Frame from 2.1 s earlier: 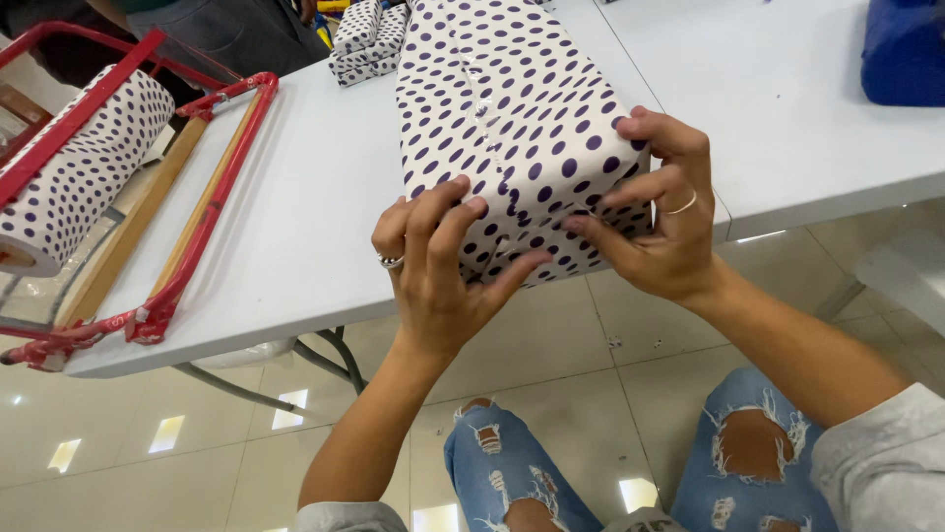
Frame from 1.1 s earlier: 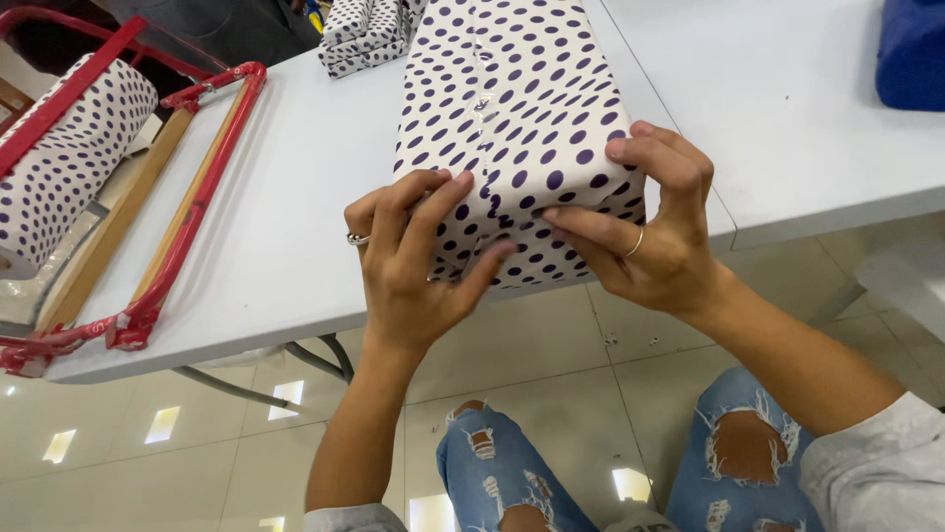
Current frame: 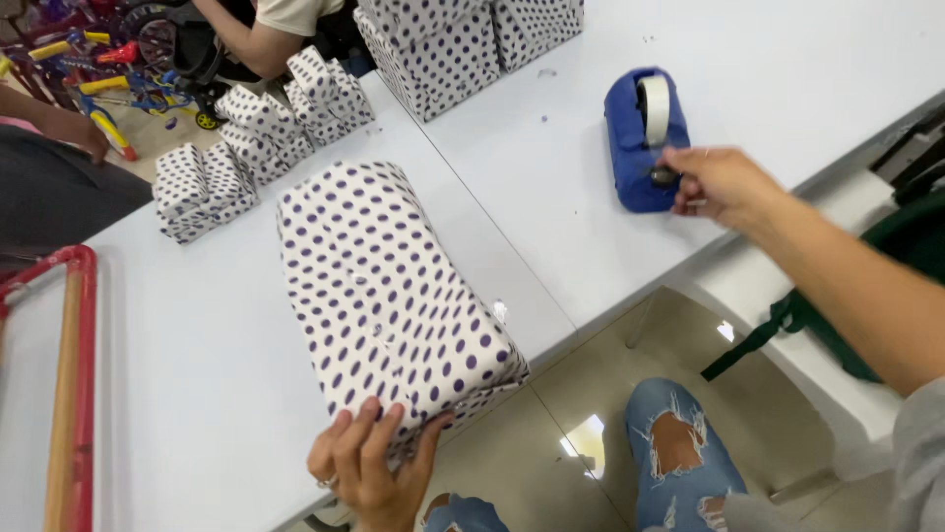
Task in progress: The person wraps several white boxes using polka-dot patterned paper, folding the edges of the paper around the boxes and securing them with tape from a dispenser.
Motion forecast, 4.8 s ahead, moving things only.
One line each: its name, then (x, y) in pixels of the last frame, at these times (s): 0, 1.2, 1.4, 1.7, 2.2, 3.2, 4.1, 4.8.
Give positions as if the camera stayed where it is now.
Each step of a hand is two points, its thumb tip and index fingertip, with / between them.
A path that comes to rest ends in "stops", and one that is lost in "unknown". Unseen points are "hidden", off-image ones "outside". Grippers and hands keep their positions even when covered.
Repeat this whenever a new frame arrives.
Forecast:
blue tape dispenser: (647, 140) (658, 120) (669, 107) (656, 129) (647, 157) (666, 182) stops
left hand: (447, 417)/(388, 410) (445, 436)/(394, 429) (447, 430)/(397, 425) (447, 432)/(400, 433) (450, 435)/(402, 437) (454, 442)/(411, 426) (450, 448)/(411, 430) (449, 449)/(409, 429)
right hand: (664, 152)/(659, 163) (709, 186)/(707, 197) (720, 184)/(726, 193) (708, 209)/(702, 211) (695, 224)/(697, 244) (609, 436)/(598, 428) (483, 466)/(461, 463) (465, 425)/(471, 439)

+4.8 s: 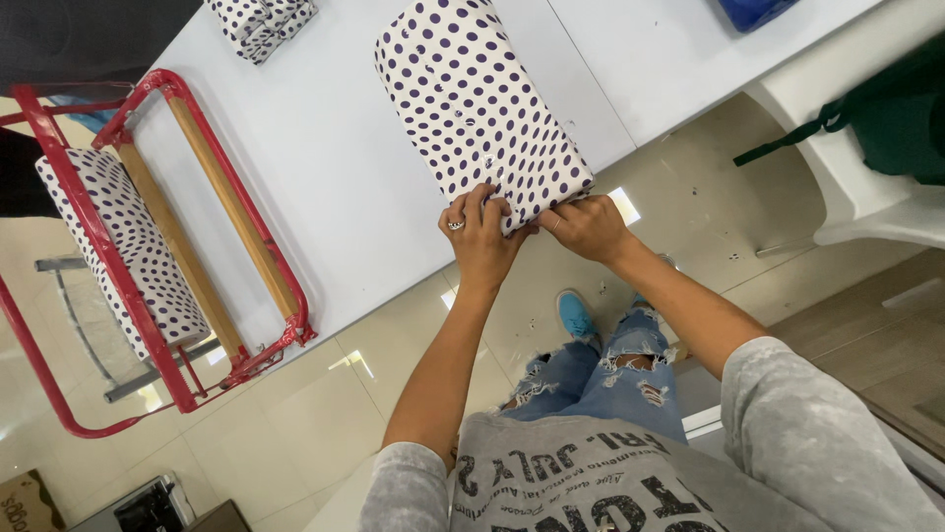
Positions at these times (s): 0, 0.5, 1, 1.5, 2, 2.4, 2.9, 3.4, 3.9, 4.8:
box wrapped in polka-dot paper: (480, 109) (480, 108) (478, 120) (472, 123) (491, 124) (478, 102) (495, 91) (495, 102) (496, 108) (489, 99)
left hand: (529, 223)/(505, 212) (528, 221)/(505, 210) (509, 225)/(479, 202) (455, 190)/(457, 191) (497, 222)/(418, 157) (504, 188)/(413, 126) (513, 168)/(404, 108) (491, 189)/(419, 127) (501, 194)/(434, 112) (505, 180)/(482, 107)
right hand: (542, 208)/(547, 217) (550, 197)/(559, 206) (626, 180)/(635, 190) (543, 181)/(553, 141) (538, 195)/(549, 105) (556, 146)/(533, 10) (508, 17)/outside (603, 116)/(567, 27) (552, 148)/(520, 54) (532, 155)/(522, 129)

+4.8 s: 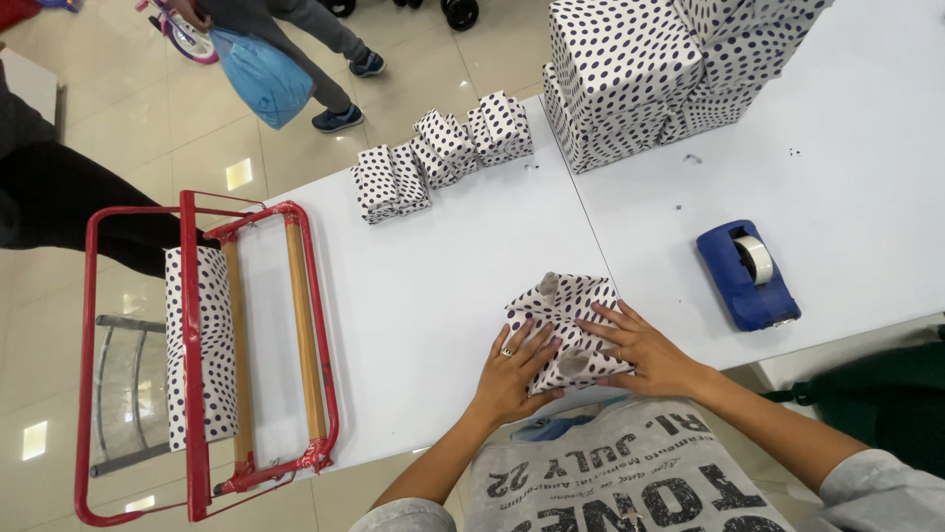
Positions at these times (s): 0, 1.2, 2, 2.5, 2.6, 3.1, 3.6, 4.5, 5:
left hand: (568, 396)/(563, 338) (557, 332)/(530, 288) (554, 350)/(553, 329) (553, 351)/(559, 344) (554, 350)/(561, 344) (588, 384)/(569, 344) (578, 373)/(572, 342) stops
right hand: (592, 384)/(587, 361) (580, 322)/(593, 280) (583, 326)/(569, 325) (596, 380)/(591, 346) (594, 385)/(589, 342) (595, 374)/(588, 333) (631, 346)/(631, 312) (781, 290)/(782, 303) (798, 311)/(799, 310)

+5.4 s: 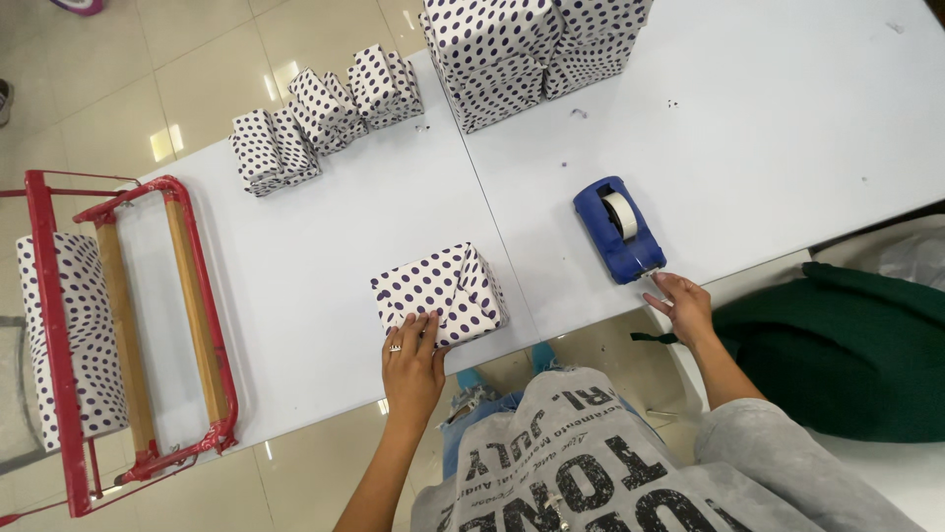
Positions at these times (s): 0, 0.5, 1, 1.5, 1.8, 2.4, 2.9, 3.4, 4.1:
box wrapped in polka-dot paper: (437, 297) (439, 297) (440, 302) (425, 313) (425, 316) (429, 316) (433, 306) (445, 290) outside
left hand: (447, 344)/(436, 315) (451, 343)/(439, 315) (454, 351)/(438, 322) (449, 353)/(416, 327) (447, 357)/(418, 335) (431, 379)/(421, 343) (369, 333)/(390, 315) (429, 338)/(405, 323) outside
right hand: (659, 277)/(658, 277) (643, 312)/(640, 323) (616, 325)/(614, 312) (458, 328)/(453, 311) (441, 337)/(439, 321) (460, 330)/(472, 303) (475, 264)/(480, 268) (490, 318)/(495, 280) outside

